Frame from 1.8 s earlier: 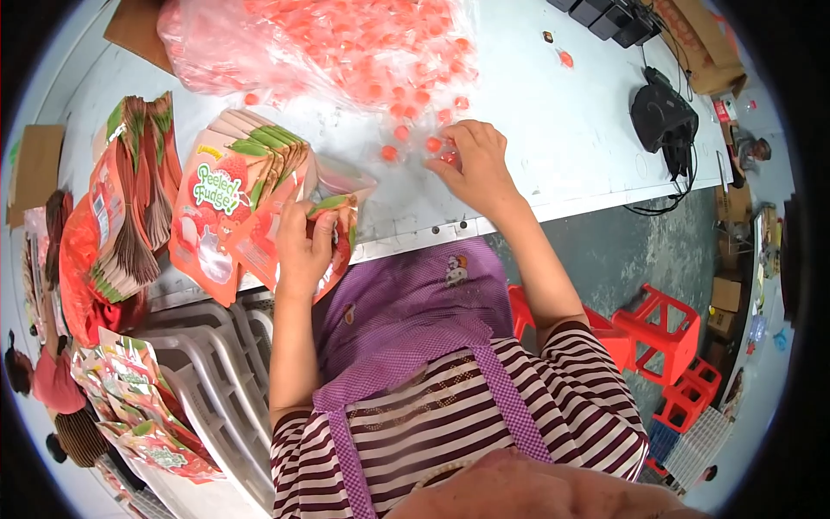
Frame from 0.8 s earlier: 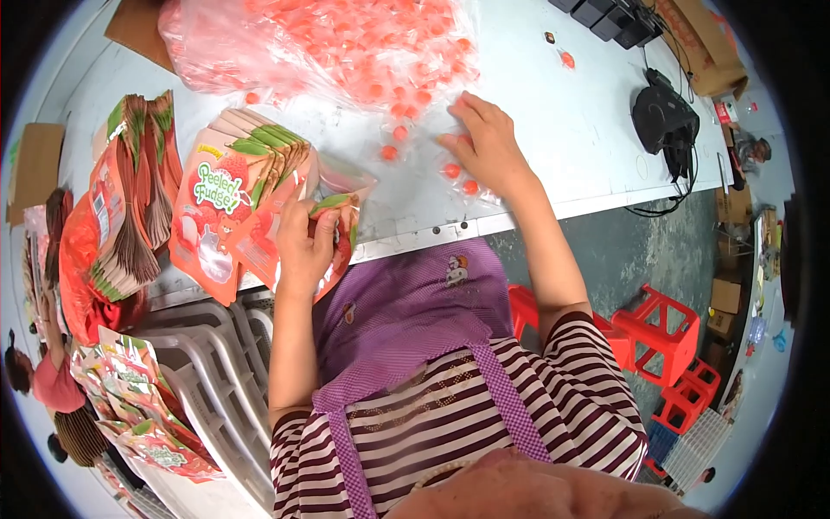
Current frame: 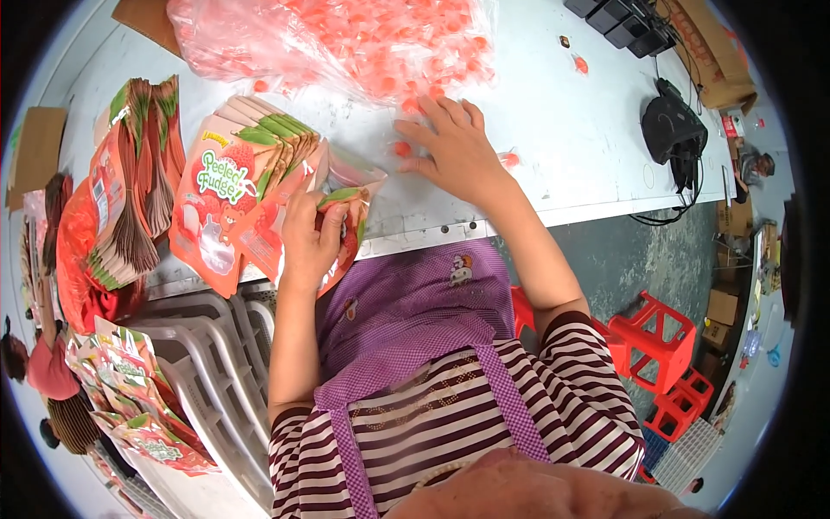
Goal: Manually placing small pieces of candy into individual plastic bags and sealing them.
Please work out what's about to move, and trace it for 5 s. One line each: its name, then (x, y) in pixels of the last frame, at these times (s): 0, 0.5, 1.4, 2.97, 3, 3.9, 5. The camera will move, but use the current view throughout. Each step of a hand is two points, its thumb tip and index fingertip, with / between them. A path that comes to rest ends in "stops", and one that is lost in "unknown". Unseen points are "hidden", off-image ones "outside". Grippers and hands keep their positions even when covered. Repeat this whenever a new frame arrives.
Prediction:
wrapped red candy: (402, 149) (402, 149) (410, 153) (430, 164) stops
wrapped red candy: (424, 140) (437, 151) hidden hidden hidden hidden hidden
right hand: (409, 164)/(402, 126) (417, 164)/(423, 130) (414, 178)/(410, 150) (487, 91)/(490, 76) (493, 92)/(496, 78) (489, 63)/(481, 43) (511, 201)/(519, 139)

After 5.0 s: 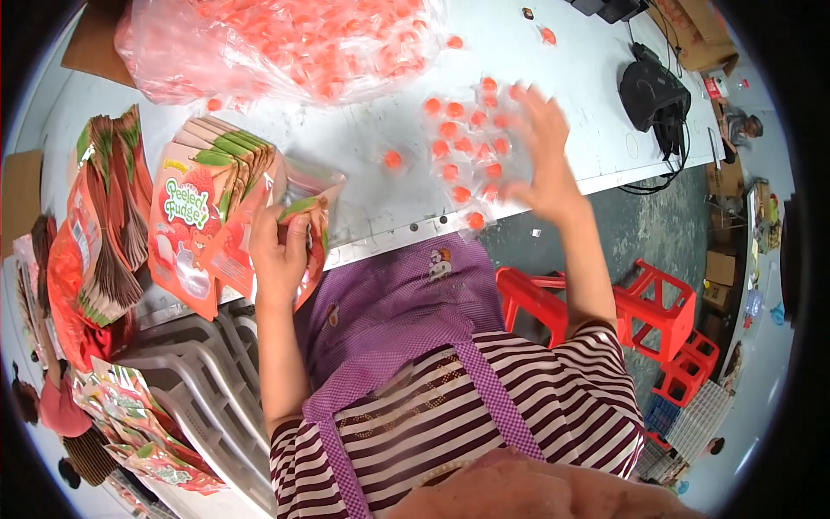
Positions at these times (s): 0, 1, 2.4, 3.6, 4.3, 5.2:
red Peeled Fudge pouch: (270, 236) (268, 234) (298, 220) (314, 226) (339, 272) (351, 268)
handful of wrapped red candies: (469, 119) (471, 125) (504, 133) (388, 196) (357, 264) hidden
handful of wrapped red candies: (467, 173) (467, 173) (467, 173) (467, 173) (467, 173) (444, 155)
left hand: (299, 216)/(287, 213) (297, 213)/(285, 207) (342, 215)/(335, 197) (376, 222)/(375, 216) (338, 270)/(332, 260) (328, 286)/(324, 271)
right hand: (483, 189)/(485, 123) (488, 153)/(477, 93) (507, 127)/(501, 136) (377, 182)/(378, 175) (353, 336)/(366, 286) (401, 172)/(402, 127)

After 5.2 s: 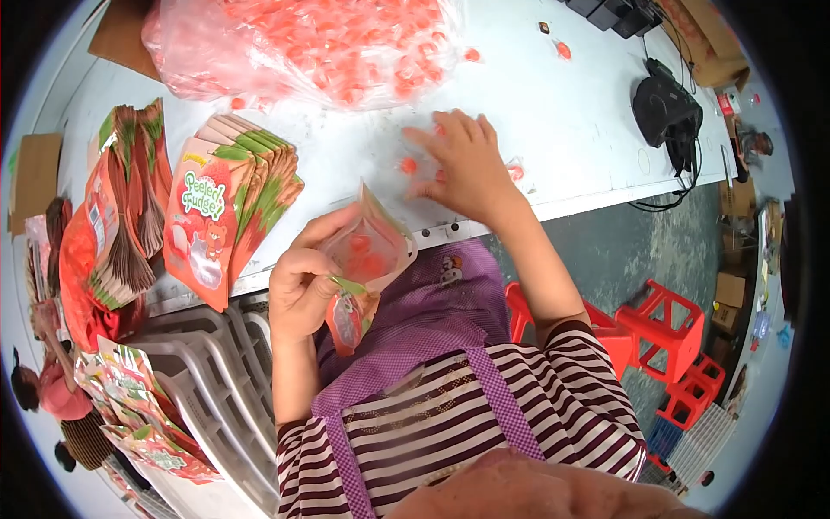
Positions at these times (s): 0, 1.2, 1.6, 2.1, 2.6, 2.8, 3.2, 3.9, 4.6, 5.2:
red Peeled Fudge pouch: (361, 266) (383, 192) (383, 192) (379, 201) (379, 199) (381, 199) (390, 213) (367, 228) (339, 281) (350, 272)
handful of wrapped red candies: (456, 162) (533, 141) (461, 145) (440, 178) (442, 183) (424, 178) (408, 202) (383, 212) (361, 291) hidden
wrapped red candy: (515, 171) (521, 167) (540, 143) (540, 143) (540, 143) (540, 143) (540, 143) hidden hidden hidden
left hand: (337, 281)/(334, 267) (412, 210)/(414, 209) (424, 204)/(426, 198) (416, 198)/(418, 200) (417, 200)/(415, 202) (405, 194)/(405, 197) (398, 219)/(391, 216) (374, 240)/(370, 248) (280, 317)/(281, 265) (311, 292)/(299, 270)
right hand: (415, 178)/(417, 134) (548, 106)/(533, 114) (474, 115)/(469, 120) (452, 155)/(451, 157) (480, 132)/(447, 134) (481, 196)/(434, 166) (508, 189)/(480, 164) (406, 261)/(401, 237) (407, 250)/(413, 228) (418, 221)/(424, 210)

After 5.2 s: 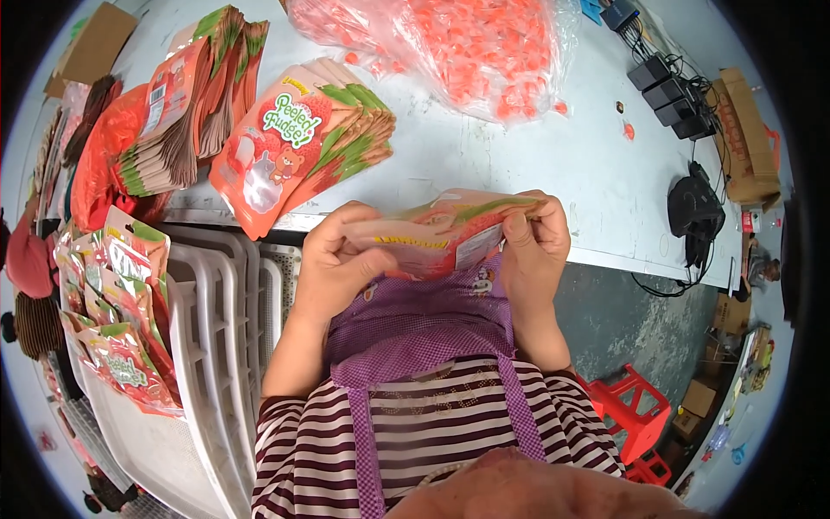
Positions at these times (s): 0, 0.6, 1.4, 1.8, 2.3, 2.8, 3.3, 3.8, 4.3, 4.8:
red Peeled Fudge pouch: (438, 236) (429, 265) (392, 303) (360, 350) (145, 342) (102, 366) (92, 363) stops
red Peeled Fudge pouch: (276, 145) (276, 145) (276, 145) (276, 145) (276, 145) (276, 145) (276, 145) (306, 143) (307, 144) (296, 160)
left hand: (386, 245)/(381, 221) (400, 276)/(395, 257) (392, 305)/(393, 292) (346, 356)/(333, 338) (181, 395)/(177, 370) (121, 374)/(108, 368) (313, 204)/(278, 162) (311, 206)/(319, 186) (311, 203)/(320, 185) (344, 177)/(331, 169)
right hand: (505, 216)/(509, 211) (466, 260)/(472, 244) (437, 279)/(426, 282) (419, 306)/(424, 304) (435, 354)/(424, 270) (440, 275)/(435, 266) (411, 294)/(405, 281) (394, 146)/(398, 122) (362, 139)/(370, 124) (352, 185)/(361, 183)

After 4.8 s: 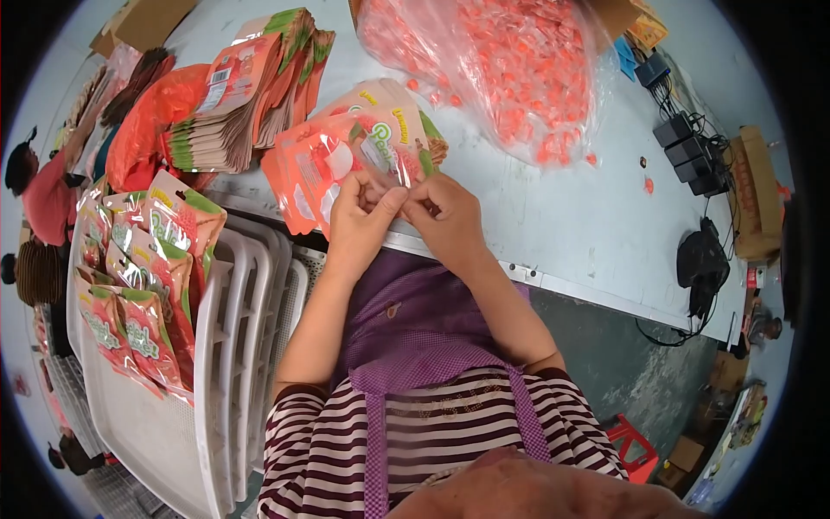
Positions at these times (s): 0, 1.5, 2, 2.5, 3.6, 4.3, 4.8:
red Peeled Fudge pouch: (357, 169) (394, 202) (383, 206) stops
cluster of wrapped red candies: hidden (558, 152) (562, 179) (576, 200) (587, 215) (600, 215) (601, 225)
left hand: (399, 193)/(386, 184) (422, 232)/(412, 220) (417, 199)/(401, 195) (411, 198)/(397, 195) (414, 200)/(401, 196) stops
right hand: (404, 201)/(412, 201) (465, 212)/(467, 198) (545, 181)/(548, 177) (584, 221)/(589, 211) (556, 220)/(565, 204) (533, 210)/(536, 192) (560, 149)/(565, 135)

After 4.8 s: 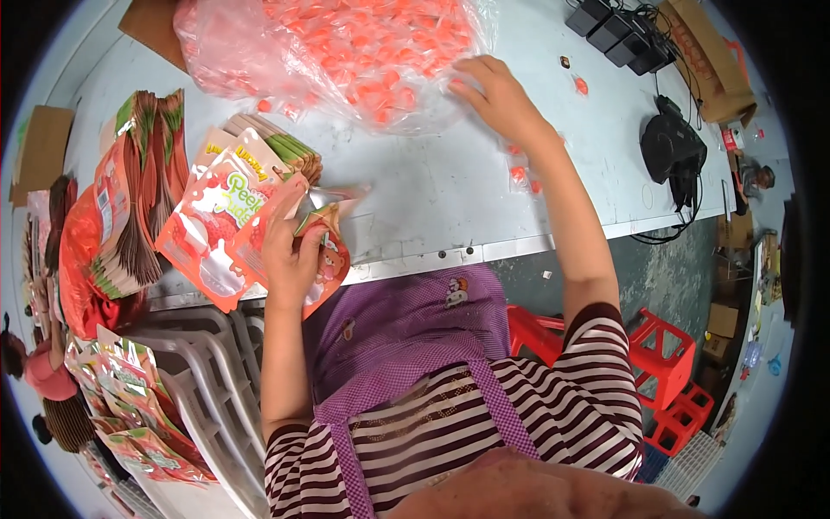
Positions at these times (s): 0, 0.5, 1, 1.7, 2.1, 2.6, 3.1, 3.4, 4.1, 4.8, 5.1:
right hand: (457, 91)/(459, 71) (460, 101)/(454, 106) (477, 131)/(478, 108) (486, 132)/(485, 126) (432, 127)/(421, 99) (444, 139)/(437, 109) (429, 143)/(424, 112) (451, 151)/(439, 127) (416, 86)/(426, 59) (465, 139)/(458, 119) (475, 151)/(479, 111)

